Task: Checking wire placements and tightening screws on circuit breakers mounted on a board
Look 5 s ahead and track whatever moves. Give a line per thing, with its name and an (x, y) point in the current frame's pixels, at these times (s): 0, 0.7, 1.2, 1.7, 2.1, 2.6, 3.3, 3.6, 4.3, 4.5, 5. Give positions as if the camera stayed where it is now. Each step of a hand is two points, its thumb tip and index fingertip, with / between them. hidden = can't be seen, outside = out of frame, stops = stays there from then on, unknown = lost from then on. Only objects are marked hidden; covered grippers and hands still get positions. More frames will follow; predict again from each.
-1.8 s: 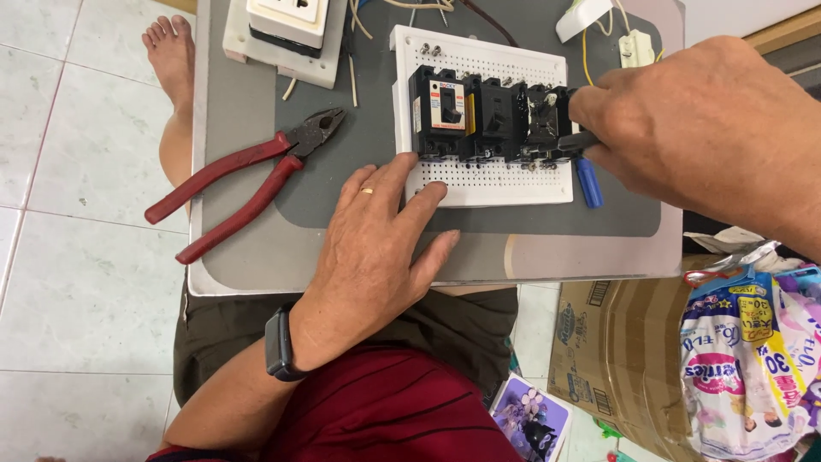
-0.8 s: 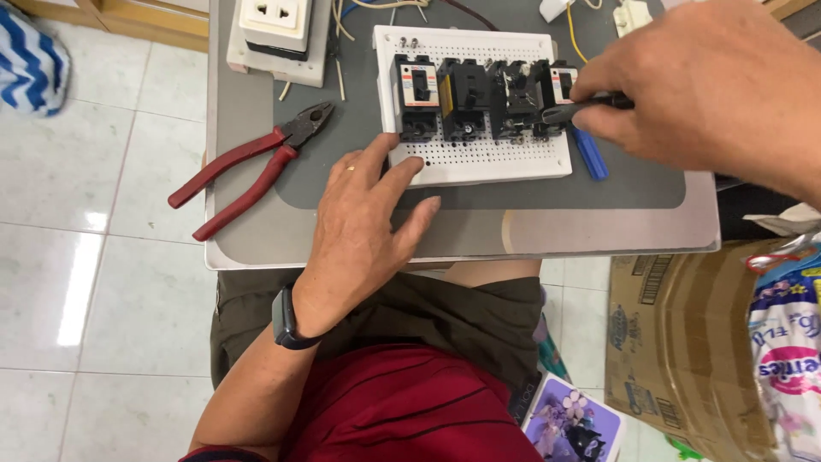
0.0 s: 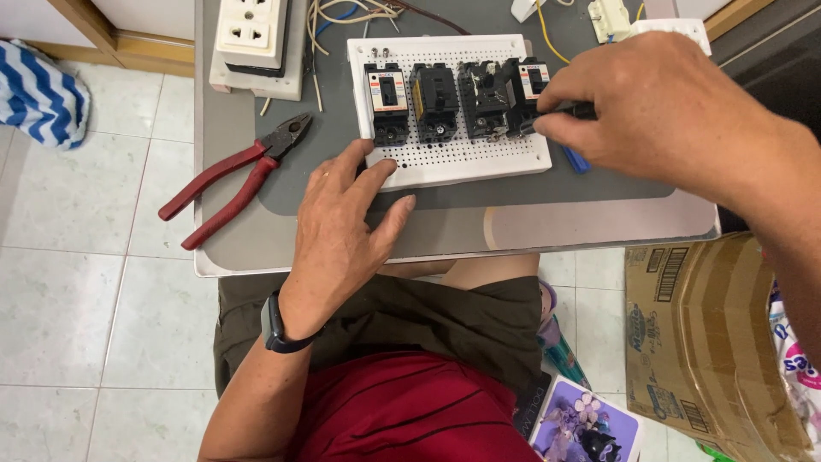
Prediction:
black screwdriver with blue cap: (571, 112) (565, 100) (559, 88) (543, 95) (546, 95) (554, 102) (560, 104) (562, 107) (562, 112) (560, 113) (592, 92)
right hand: (551, 118)/(554, 110) (584, 22)/(552, 13) (536, 44)/(513, 87) (538, 75)/(558, 53) (568, 71)/(541, 38) (547, 79)/(554, 45) (561, 95)/(549, 45) (578, 110)/(551, 72) (553, 116)/(547, 61) (563, 103)/(554, 66) (603, 73)/(597, 36)

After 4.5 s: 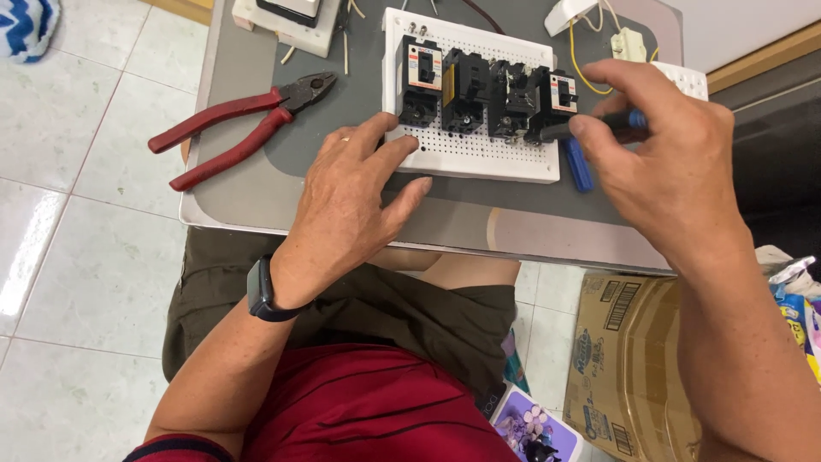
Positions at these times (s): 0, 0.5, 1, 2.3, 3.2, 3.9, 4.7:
black screwdriver with blue cap: (585, 126) (621, 110) (601, 102) (592, 95) (591, 90) stops
right hand: (589, 117)/(590, 78) (635, 95)/(639, 57) (609, 90)/(608, 39) (612, 87)/(592, 25) (624, 87)/(592, 22) (589, 52)/(605, 31) (591, 78)/(592, 11)

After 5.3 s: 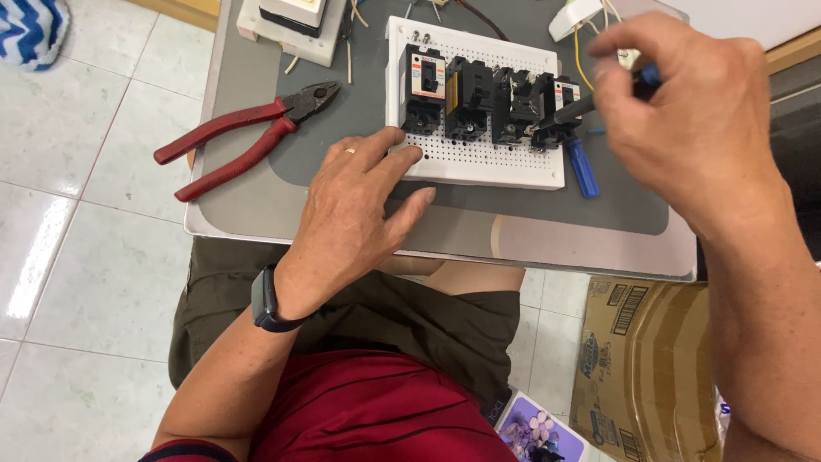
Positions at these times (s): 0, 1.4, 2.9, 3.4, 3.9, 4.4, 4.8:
right hand: (618, 63)/(597, 57) (613, 75)/(632, 83) (607, 48)/(610, 25) (613, 45)/(606, 26) (609, 63)/(602, 34) (621, 70)/(599, 32) (607, 49)/(616, 34)

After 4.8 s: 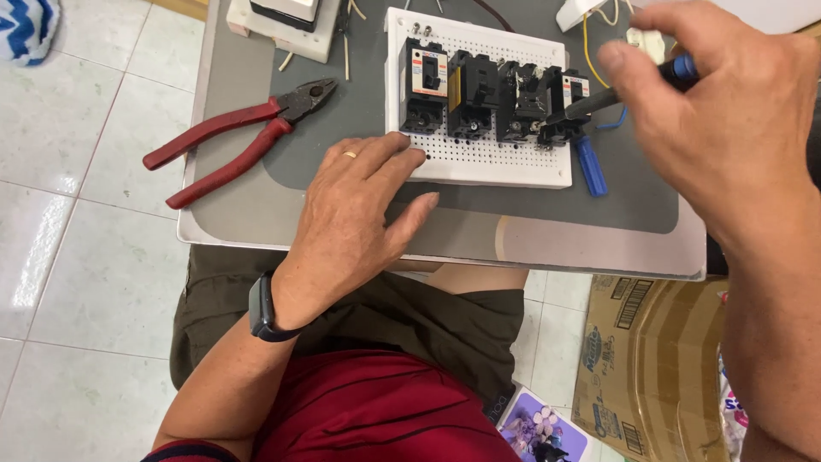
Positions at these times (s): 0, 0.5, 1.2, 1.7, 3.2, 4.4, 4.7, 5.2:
black screwdriver with blue cap: (608, 98) (607, 94) (603, 99) (600, 100) (611, 115) (598, 116) (580, 122) (600, 122)
left hand: (430, 196)/(421, 156) (432, 194)/(420, 158) (431, 196)/(419, 159) (427, 198)/(416, 161) (428, 200)/(415, 164) (414, 196)/(401, 159) stops
right hand: (623, 44)/(633, 29) (642, 81)/(614, 14) (607, 56)/(635, 50) (599, 91)/(651, 52) (599, 163)/(610, 91) (597, 119)/(643, 99) (601, 122)/(618, 112) (610, 150)/(610, 101)

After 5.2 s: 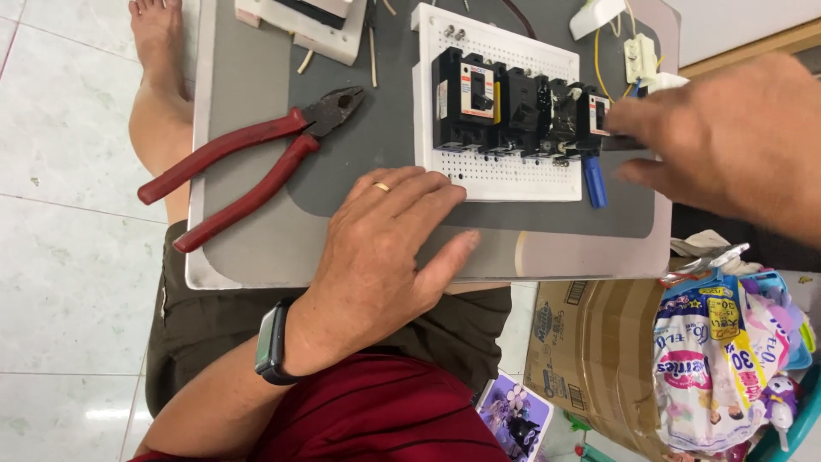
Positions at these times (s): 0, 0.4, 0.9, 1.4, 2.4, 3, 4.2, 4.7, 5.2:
black screwdriver with blue cap: (622, 142) (621, 134) (615, 132) (609, 129) hidden (666, 113) (673, 190) (683, 188) (680, 176)
left hand: (472, 235)/(460, 197) (470, 233)/(459, 195) (471, 234)/(457, 197) (472, 224)/(462, 194) (489, 230)/(482, 200) (496, 231)/(478, 205) (505, 232)/(492, 208) (511, 236)/(502, 213) unknown
right hand: (629, 171)/(633, 122) (611, 147)/(635, 122) (609, 131)/(678, 136) (595, 133)/(677, 139) (663, 147)/(671, 166) (711, 141)/(735, 153) (673, 159)/(683, 191) (661, 154)/(681, 192) (655, 153)/(693, 143)

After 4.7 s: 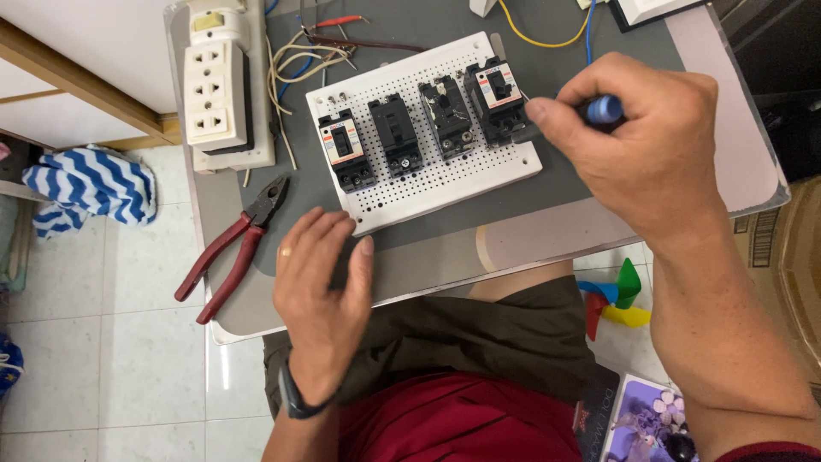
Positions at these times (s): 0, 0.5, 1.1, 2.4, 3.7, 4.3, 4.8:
black screwdriver with blue cap: (577, 117) (562, 107) (535, 114) (524, 91) (509, 119) (520, 114) (521, 118)
right hand: (533, 95)/(573, 123) (524, 99)/(546, 71) (501, 96)/(510, 61) (493, 80)/(498, 58) (517, 92)/(481, 61) (531, 89)/(502, 51) (523, 108)/(500, 52)

